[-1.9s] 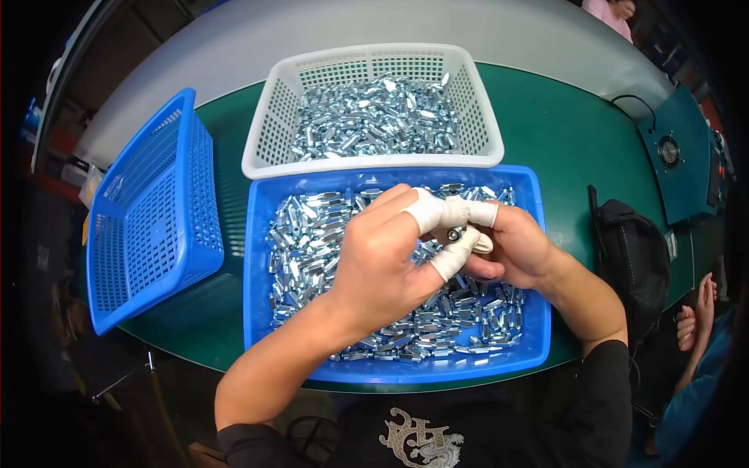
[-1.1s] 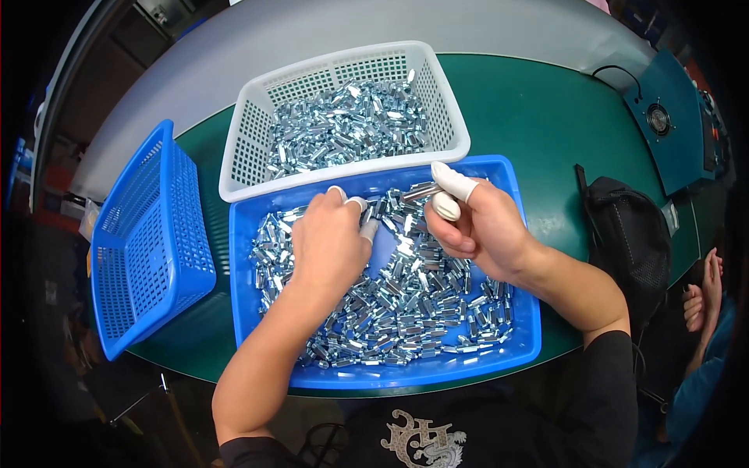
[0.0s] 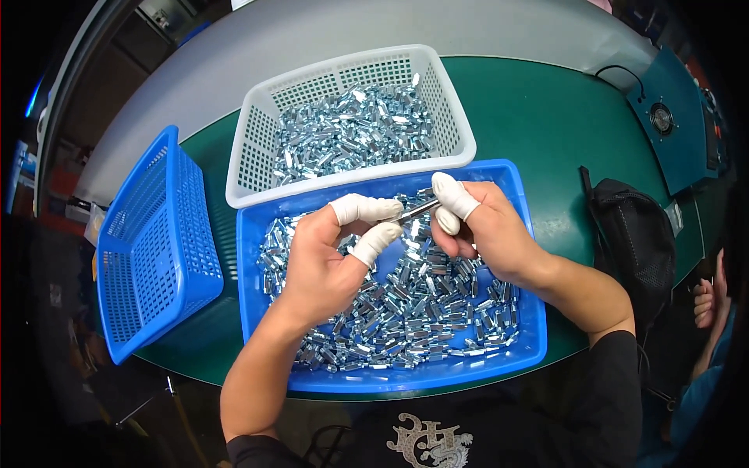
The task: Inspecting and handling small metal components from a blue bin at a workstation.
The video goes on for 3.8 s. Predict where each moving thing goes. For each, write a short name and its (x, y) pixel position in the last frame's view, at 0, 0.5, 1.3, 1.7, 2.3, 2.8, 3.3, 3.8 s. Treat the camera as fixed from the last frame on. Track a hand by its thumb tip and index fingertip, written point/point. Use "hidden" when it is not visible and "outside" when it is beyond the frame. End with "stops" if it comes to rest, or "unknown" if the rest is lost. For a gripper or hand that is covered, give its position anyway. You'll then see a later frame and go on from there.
steel gauge rod: (423, 208) (425, 207) (429, 198) (431, 194) (426, 206) (431, 204) (424, 215) (427, 213)
silver hex fitting: (392, 219) (395, 217) (425, 234) hidden hidden hidden hidden hidden
left hand: (391, 234)/(394, 212) (397, 228)/(397, 210) (424, 242)/(419, 217) (331, 165)/(311, 143) (376, 229)/(383, 206) (394, 230)/(390, 203) (398, 237)/(391, 219) (401, 236)/(393, 218)
right hand: (441, 178)/(446, 232) (446, 179)/(452, 235) (428, 216)/(408, 261) (450, 166)/(464, 220) (444, 175)/(454, 230) (451, 174)/(452, 225) (445, 182)/(451, 237) (449, 177)/(453, 242)

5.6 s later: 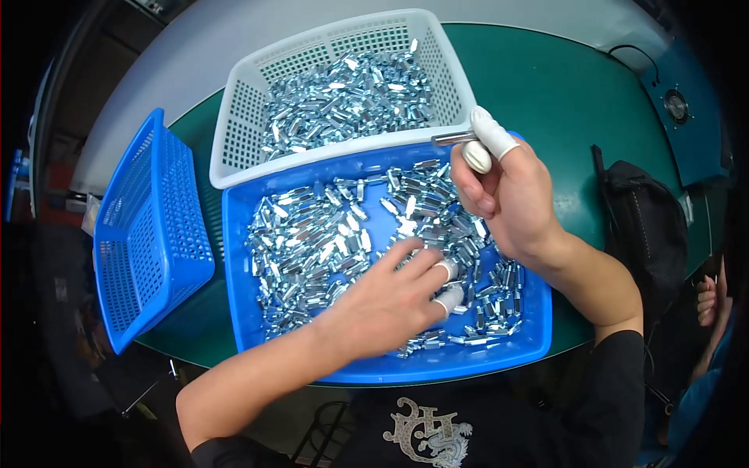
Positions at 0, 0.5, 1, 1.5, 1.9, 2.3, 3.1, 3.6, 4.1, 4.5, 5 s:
steel gauge rod: (454, 138) (432, 155) (434, 168) (432, 179) (430, 175) (433, 171) (437, 165) (433, 169) (423, 184) (419, 199) (426, 201)
silver hex fitting: hidden hidden hidden hidden hidden hidden hidden (405, 213) (390, 202) (389, 216) (413, 208)
left hand: (430, 313)/(453, 294) (272, 255)/(256, 244) (353, 235)/(334, 207) (331, 353)/(291, 344) (375, 253)/(349, 251) (387, 342)/(421, 320) (391, 235)/(410, 221) (420, 230)/(394, 208) (397, 221)/(389, 191) (393, 230)/(390, 205) (399, 222)/(395, 196)
right hand: (483, 110)/(478, 170) (461, 119)/(458, 178) (455, 131)/(455, 186) (453, 135)/(463, 199) (449, 138)/(443, 184) (454, 132)/(448, 185) (464, 123)/(462, 187) (459, 128)/(454, 187) (452, 141)/(444, 197) (443, 169)/(433, 209) (435, 164)/(436, 227)

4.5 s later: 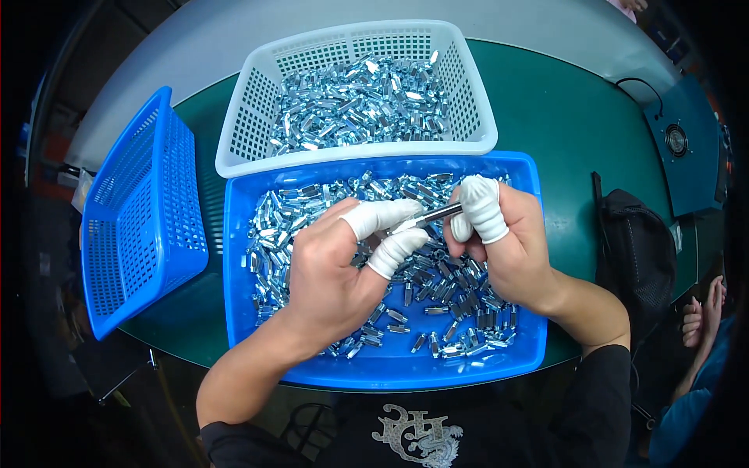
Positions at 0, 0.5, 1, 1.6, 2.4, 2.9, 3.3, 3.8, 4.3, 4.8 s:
steel gauge rod: (442, 212) (447, 214) (454, 195) (461, 175) (444, 177) (449, 182) (448, 184) (448, 180) (447, 177) (447, 174)
silver hex fitting: (406, 225) (432, 219) (452, 218) hidden hidden hidden hidden hidden hidden hidden
silver hex fitting: hidden hidden hidden hidden hidden (405, 174) (402, 180) (441, 214) (423, 224) hidden
left hand: (409, 239)/(408, 214) (416, 232)/(417, 206) (452, 225)/(468, 196) (365, 158)/(357, 126) (383, 195)/(404, 169) (411, 189)/(401, 152) (411, 197)/(405, 167) (435, 226)/(426, 212) (434, 224)/(424, 211) (361, 145)/(344, 122)
right hand: (472, 186)/(453, 223) (461, 179)/(452, 240) (452, 190)/(439, 231) (481, 150)/(478, 201) (476, 152)/(460, 203) (483, 150)/(466, 207) (486, 159)/(466, 216) (449, 178)/(439, 233) (443, 186)/(424, 234) (475, 152)/(475, 209)

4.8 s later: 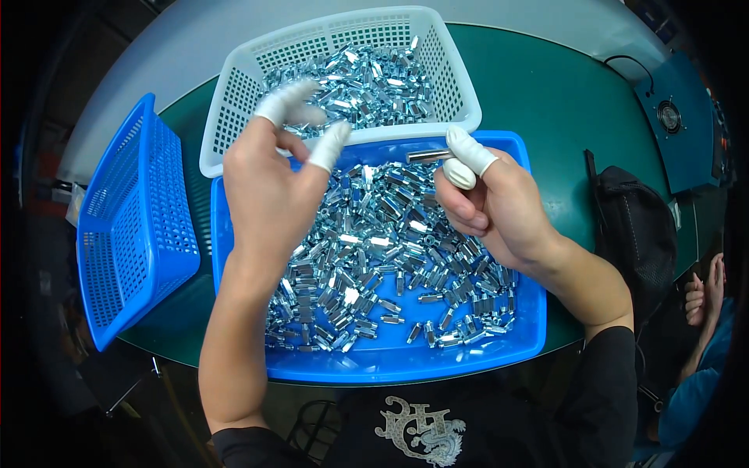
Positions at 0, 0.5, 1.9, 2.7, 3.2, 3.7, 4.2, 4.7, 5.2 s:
steel gauge rod: (429, 156) (423, 166) (428, 172) (435, 169) (438, 167) (445, 155) (438, 166) (456, 133) (446, 142)
silver hex fitting: hidden hidden (391, 184) (427, 202) (393, 165) hidden hidden hidden hidden
left hand: (339, 133)/(321, 111) (354, 193)/(330, 178) (394, 203)/(391, 172) (432, 212)/(427, 182) (404, 176)/(399, 151) outside/(560, 372) (407, 405)/(542, 380) (425, 380)/(485, 346) (394, 200)/(392, 184)
right hand: (457, 131)/(461, 190) (451, 133)/(456, 196) (456, 140)/(449, 205) (435, 162)/(429, 222) (446, 148)/(429, 196) (464, 124)/(489, 199) (461, 133)/(479, 199) (482, 114)/(480, 169) (480, 114)/(479, 186)

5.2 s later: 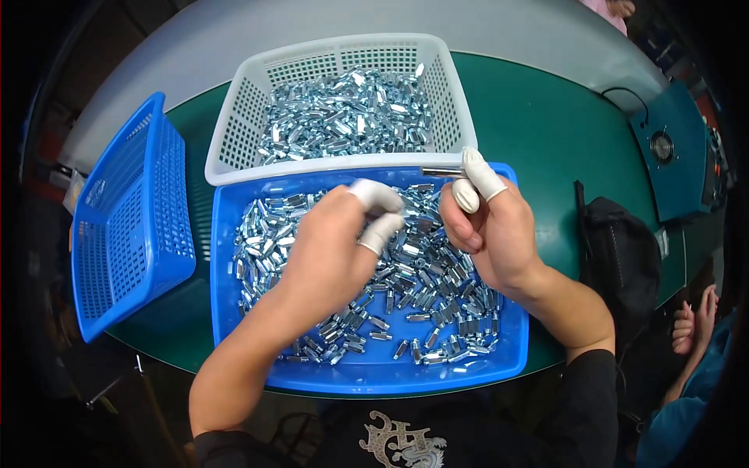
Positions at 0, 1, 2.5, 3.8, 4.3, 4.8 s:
steel gauge rod: (444, 172) (431, 201) hidden (438, 183) (441, 184) (444, 192)
silver hex fitting: hidden (396, 207) (441, 227) hidden hidden hidden
left hand: (390, 223)/(390, 207) (399, 225)/(397, 203) (376, 325)/(321, 240) (358, 230)/(345, 210) (403, 199)/(400, 174) (412, 211)/(410, 189)
right hand: (476, 148)/(471, 215) (455, 181)/(445, 232) (447, 186)/(475, 264) (469, 158)/(471, 219) (470, 160)/(441, 206) (474, 167)/(438, 210)

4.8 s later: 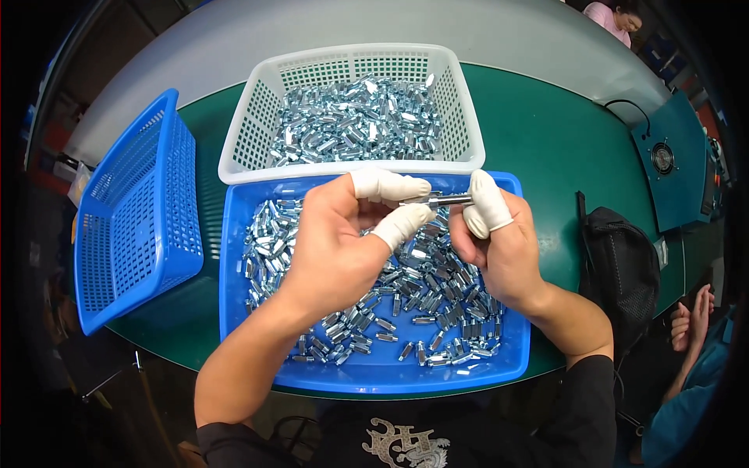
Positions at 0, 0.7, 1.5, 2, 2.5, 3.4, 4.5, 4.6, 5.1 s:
steel gauge rod: (454, 199) (448, 197) (442, 195) (442, 192) (438, 203) hidden (446, 194) stops
silver hex fitting: (419, 200) (433, 212) hidden hidden hidden hidden hidden hidden hidden
silver hex fitting: hidden hidden hidden (390, 180) (402, 208) (430, 220) hidden hidden hidden
left hand: (424, 215)/(423, 195) (432, 220)/(436, 188) (369, 251)/(376, 232) (390, 185)/(393, 163) (406, 223)/(409, 197) (435, 227)/(429, 204) (360, 177)/(352, 156) (373, 204)/(365, 195) (395, 212)/(384, 196)
right hand: (482, 176)/(448, 216) (444, 191)/(454, 241) (469, 171)/(468, 226) (471, 172)/(448, 212) (467, 178)/(455, 235) (447, 189)/(421, 237) (470, 168)/(473, 222) (467, 170)/(471, 225) (471, 170)/(467, 228)

